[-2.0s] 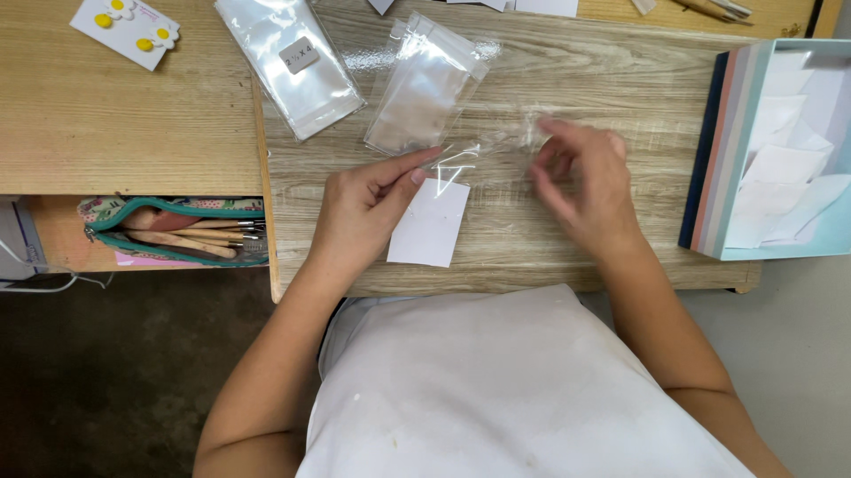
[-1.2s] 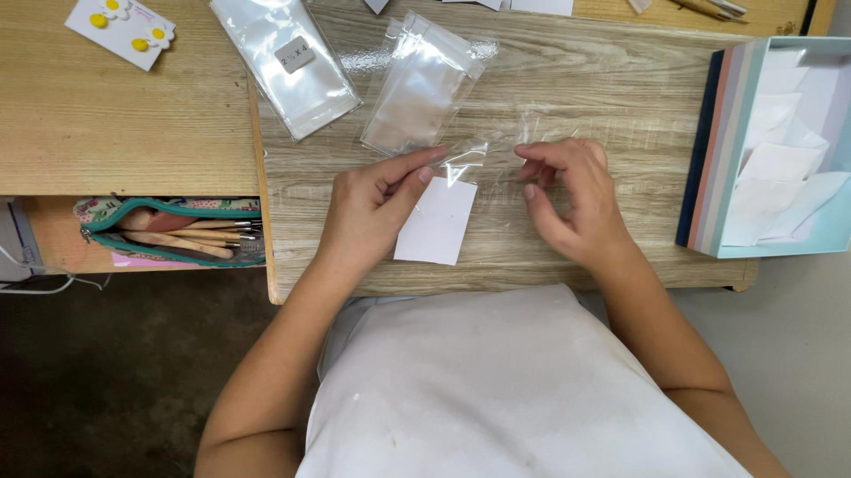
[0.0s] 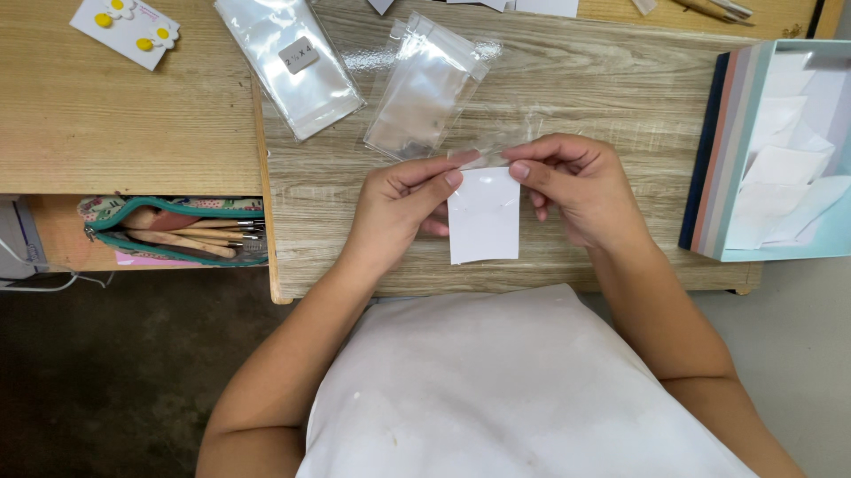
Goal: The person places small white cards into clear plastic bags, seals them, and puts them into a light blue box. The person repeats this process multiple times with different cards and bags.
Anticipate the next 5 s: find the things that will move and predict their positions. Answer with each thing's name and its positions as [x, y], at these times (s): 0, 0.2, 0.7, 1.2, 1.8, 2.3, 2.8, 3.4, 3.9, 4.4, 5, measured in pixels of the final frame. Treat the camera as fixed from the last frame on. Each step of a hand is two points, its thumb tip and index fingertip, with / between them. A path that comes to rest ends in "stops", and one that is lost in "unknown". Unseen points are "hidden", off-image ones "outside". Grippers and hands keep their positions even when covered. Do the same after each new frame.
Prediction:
white card in a clear plastic bag: [484, 214] [487, 216] [487, 225] [489, 225] [492, 228] [496, 231] [497, 238] [499, 235] [495, 229] [492, 219] [479, 207]
left hand: [460, 176]/[467, 153] [461, 177]/[468, 155] [455, 190]/[469, 178] [457, 199]/[474, 198] [455, 195]/[471, 193] [458, 201]/[476, 203] [458, 207]/[479, 215] [457, 207]/[481, 215] [464, 209]/[471, 206] [460, 217]/[477, 180] [473, 219]/[469, 157]
right hand: [509, 167]/[511, 151] [518, 169]/[518, 153] [523, 184]/[525, 177] [531, 195]/[532, 193] [532, 191]/[535, 191] [536, 190]/[542, 191] [534, 195]/[541, 205] [521, 217]/[538, 199] [528, 213]/[530, 186] [538, 202]/[532, 173] [494, 196]/[501, 156]

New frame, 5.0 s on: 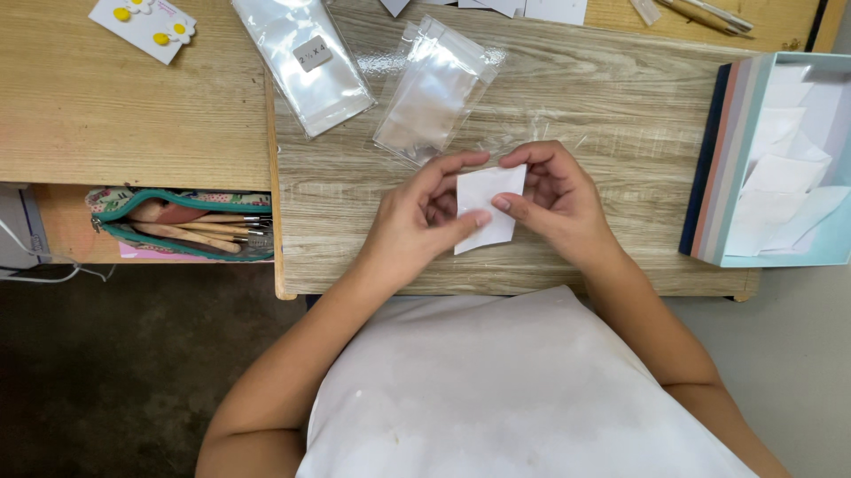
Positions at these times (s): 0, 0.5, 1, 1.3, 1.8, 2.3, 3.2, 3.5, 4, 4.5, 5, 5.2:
white card in a clear plastic bag: [488, 207] [499, 196] [564, 205] [675, 194] outside outside stops
empty clear plastic bag: [432, 93] [432, 93] [432, 93] [432, 93] [432, 93] [432, 93] [432, 93] [432, 93] [432, 93] [468, 86] [470, 109] [474, 145]
left hand: [482, 219]/[479, 158] [489, 183]/[501, 148] [578, 169]/[581, 158] [699, 153]/[707, 147] outside outside [578, 137]/[595, 130] [490, 132]/[503, 125] [415, 132]/[416, 122] [426, 146]/[423, 135] [407, 110]/[420, 131] [462, 123]/[435, 87]
right hand: [503, 197]/[509, 158] [529, 182]/[529, 144] [587, 171]/[592, 151] [730, 155]/[739, 142] outside outside [618, 134]/[629, 110] [522, 128]/[526, 105] [451, 151]/[461, 125] [454, 153]/[463, 138] [494, 157]/[494, 149] [483, 191]/[484, 183]

